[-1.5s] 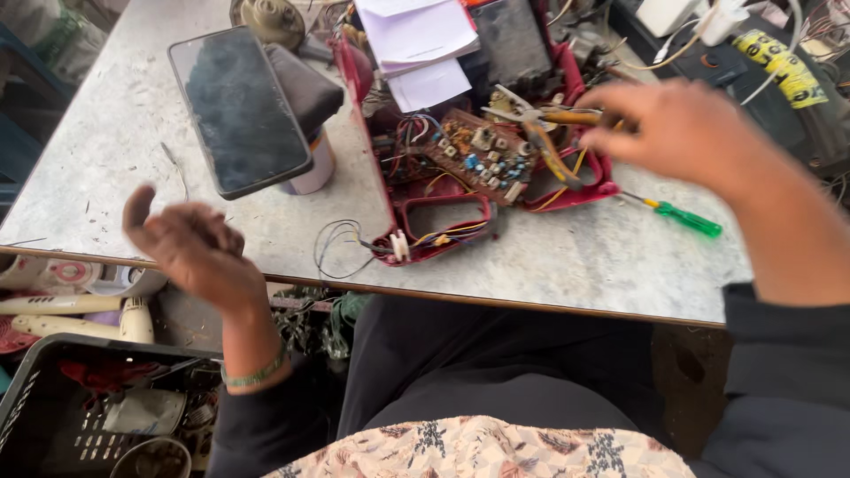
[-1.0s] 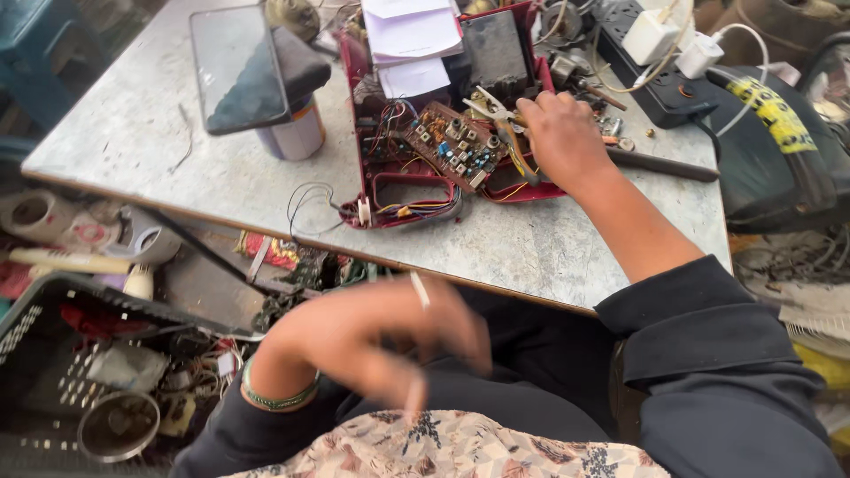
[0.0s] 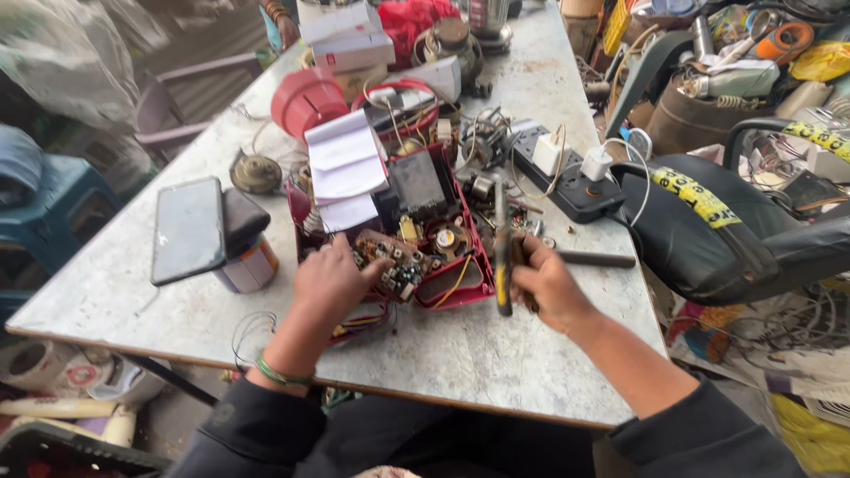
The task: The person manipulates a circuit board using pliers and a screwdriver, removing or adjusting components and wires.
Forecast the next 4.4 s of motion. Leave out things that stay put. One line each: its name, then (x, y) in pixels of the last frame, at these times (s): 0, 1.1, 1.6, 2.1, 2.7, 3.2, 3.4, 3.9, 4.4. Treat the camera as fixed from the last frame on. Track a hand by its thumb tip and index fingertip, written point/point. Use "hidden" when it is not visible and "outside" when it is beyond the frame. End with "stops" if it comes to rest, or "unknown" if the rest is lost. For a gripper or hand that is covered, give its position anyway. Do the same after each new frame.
brown circuit board: (393, 263) (306, 343) (287, 414) (318, 441) (304, 458) (290, 458) (313, 455) (322, 453) (328, 451)
pliers with yellow and black handles: (503, 246) (510, 301) (845, 427) (796, 381) (752, 337) (813, 346) (810, 351) (802, 367) (497, 378)
left hand: (388, 263)/(342, 253) (247, 322)/(279, 297) (241, 369)/(307, 339) (273, 391)/(336, 372) (244, 402)/(336, 387) (238, 410)/(319, 390) (262, 404)/(336, 388) (272, 401)/(349, 386) (276, 402)/(357, 385)
right hand: (509, 274)/(499, 248) (496, 303)/(492, 273) (849, 324)/outside outside (737, 343)/(741, 314) outside/(839, 318) unknown

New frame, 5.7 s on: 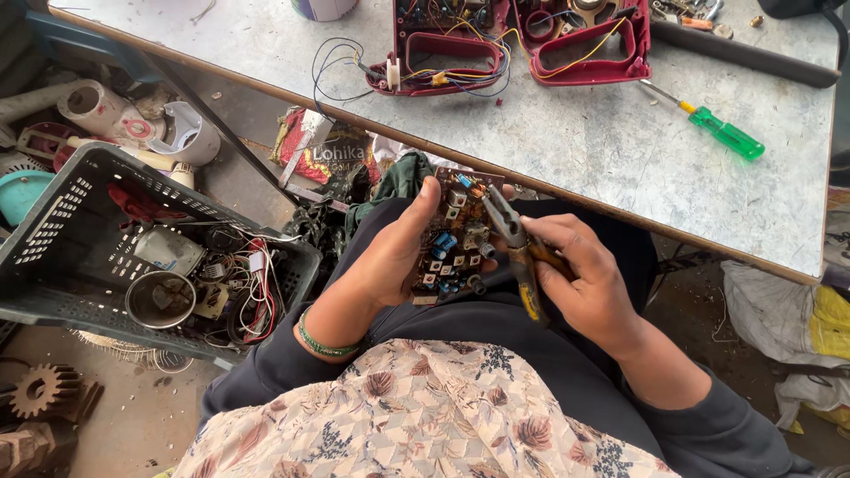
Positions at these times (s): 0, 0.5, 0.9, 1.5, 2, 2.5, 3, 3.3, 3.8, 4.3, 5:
brown circuit board: (457, 235) (477, 245) (475, 229) (480, 210) (472, 217) (478, 210) (514, 179) (520, 172) (514, 181) (490, 207) (433, 201)
pliers with yellow and black handles: (521, 248) (541, 229) (582, 237) (615, 239) (570, 242) (575, 243) (601, 231) (624, 263) (630, 269) (619, 301) (637, 146)
left hand: (430, 174)/(501, 193) (455, 198)/(503, 189) (469, 213)/(498, 182) (482, 217)/(491, 160) (468, 170)/(516, 162) (484, 161)/(521, 151) (539, 208)/(532, 115) (523, 188)/(536, 125) (507, 188)/(541, 137) (504, 240)/(541, 170) (389, 132)/(471, 127)
right hand: (538, 263)/(526, 224) (525, 280)/(522, 215) (512, 273)/(528, 196) (538, 263)/(546, 183) (555, 279)/(531, 213) (554, 271)/(528, 208) (548, 263)/(528, 200) (576, 270)/(529, 222) (596, 273)/(533, 232) (565, 282)/(512, 267) (602, 182)/(618, 126)

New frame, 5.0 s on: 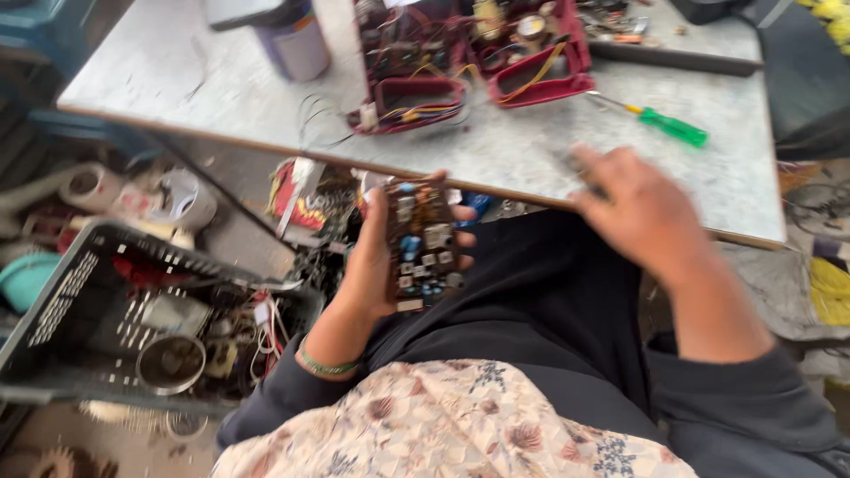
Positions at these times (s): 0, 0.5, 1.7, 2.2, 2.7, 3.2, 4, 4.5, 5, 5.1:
brown circuit board: (421, 244) (459, 289) (484, 278) (483, 282) (481, 283) (488, 291) (484, 274) (478, 277) (480, 287) (475, 290)
pliers with yellow and black handles: (584, 173) (620, 167) stops
left hand: (371, 191)/(444, 173) (422, 228)/(488, 226) (471, 265)/(513, 256) (472, 269)/(509, 259) (469, 270)/(503, 256) (469, 275)/(509, 283) (468, 256)/(510, 257) (457, 236)/(509, 251) (456, 255)/(498, 265) (451, 254)/(495, 259)
right hand: (573, 201)/(576, 149) (504, 251)/(496, 211) (508, 245)/(509, 227) (504, 255)/(507, 234) (501, 252)/(506, 238) (519, 249)/(523, 243) (520, 239)/(528, 228) (500, 240)/(509, 229) (492, 265)/(497, 252) (490, 274)/(498, 263)

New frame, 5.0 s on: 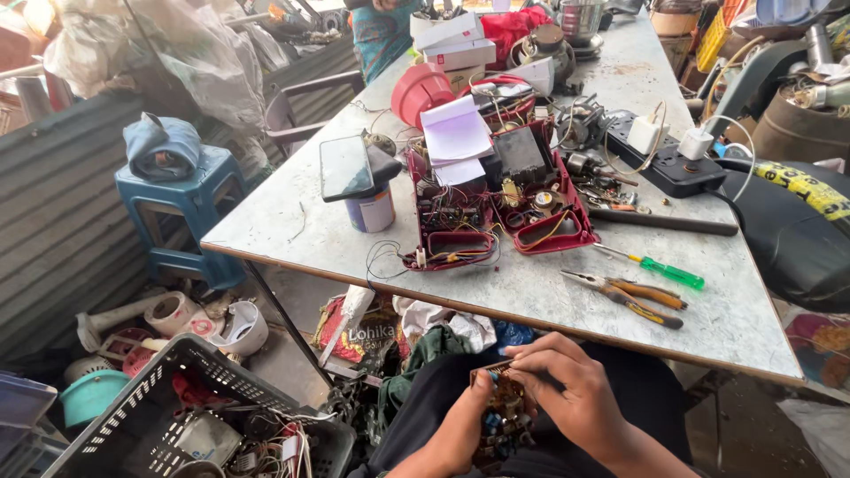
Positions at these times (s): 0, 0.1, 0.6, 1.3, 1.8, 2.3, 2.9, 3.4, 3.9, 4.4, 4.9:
brown circuit board: (502, 408) (497, 411) (529, 416) (568, 432) (546, 433) (527, 418) (509, 396) (500, 388) (473, 367) (470, 376) (477, 385)
green-handled screwdriver: (656, 267) (656, 267) (656, 267) (656, 267) (656, 267) (656, 267) (665, 274) (603, 345) (545, 362) (566, 341) (548, 384)
left hand: (480, 374)/(519, 387) (476, 372)/(517, 382) (508, 378)/(555, 375) (556, 381)/(613, 418) (523, 372)/(587, 410) (504, 367)/(563, 393) (461, 335)/(544, 349) (452, 322)/(529, 330) (431, 320)/(493, 306) (443, 334)/(485, 312) (456, 367)/(493, 324)
right hand: (512, 381)/(516, 369) (510, 390)/(516, 379) (576, 388)/(584, 382) (696, 376)/(676, 367) (624, 392)/(600, 385) (611, 375)/(589, 384) (669, 289)/(678, 272) (617, 364)/(600, 312) (551, 382)/(535, 346) (562, 361)/(560, 314) (543, 396)/(545, 368)

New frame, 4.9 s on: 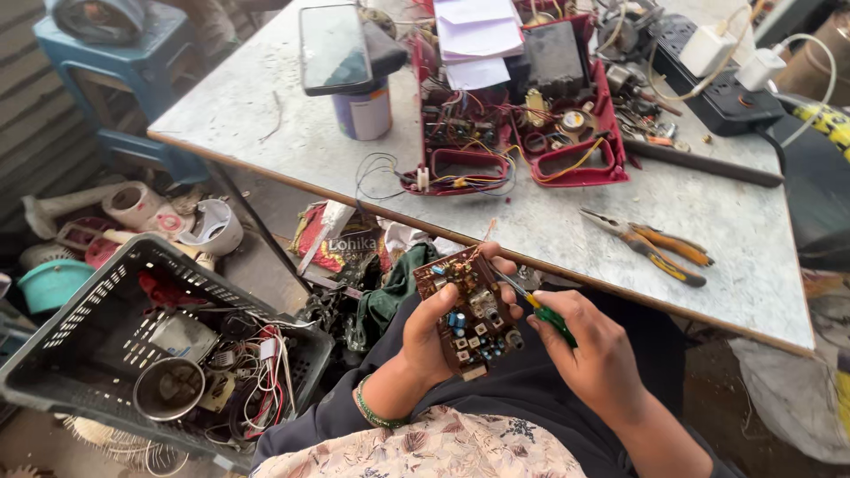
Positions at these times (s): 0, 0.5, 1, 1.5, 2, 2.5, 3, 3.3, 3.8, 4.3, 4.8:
brown circuit board: (467, 309) (471, 306) (474, 313) (476, 318) (482, 315) (489, 322) (488, 318) (494, 323) stops
green-handled screwdriver: (542, 312) (551, 302) (537, 308) (553, 327) (539, 313) (543, 322) (555, 315) (555, 325) (550, 322) (551, 318) (537, 315)
left hand: (447, 290)/(492, 245) (424, 252)/(499, 233) (433, 247)/(513, 250) (454, 257)/(524, 268) (463, 253)/(530, 269) (474, 259)/(535, 274) (461, 247)/(528, 260) (478, 257)/(538, 267) (475, 255)/(528, 252) (477, 254)/(532, 255) (466, 259)/(524, 253)
right hand: (535, 323)/(541, 295) (547, 319)/(534, 277) (569, 341)/(543, 304) (573, 355)/(546, 319) (553, 341)/(540, 312) (562, 352)/(543, 321) (560, 340)/(552, 309) (569, 353)/(549, 321) (547, 342)/(543, 314) (569, 345)/(549, 312) (543, 341)/(537, 310)

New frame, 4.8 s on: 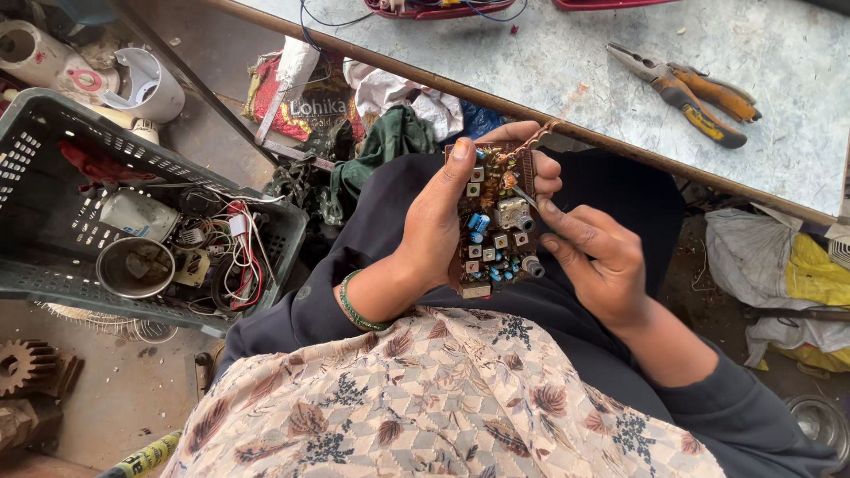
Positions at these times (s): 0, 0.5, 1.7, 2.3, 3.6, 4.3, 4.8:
brown circuit board: (493, 218) (489, 215) (461, 186) (537, 219) (497, 244) (481, 248) (477, 245)
green-handled screwdriver: (542, 210) (535, 210) (627, 108) (629, 120) stops
left hand: (459, 139)/(533, 130) (450, 137)/(519, 120) (410, 116)/(467, 74) (538, 225)/(558, 183) (504, 241)/(523, 219) (505, 241)/(514, 209) (472, 196)/(505, 185)
right hand: (544, 239)/(542, 203) (533, 237)/(534, 206) (607, 114)/(616, 93) (530, 235)/(529, 218) (499, 266)/(503, 254) (546, 227)/(547, 214) (528, 237)/(534, 219)

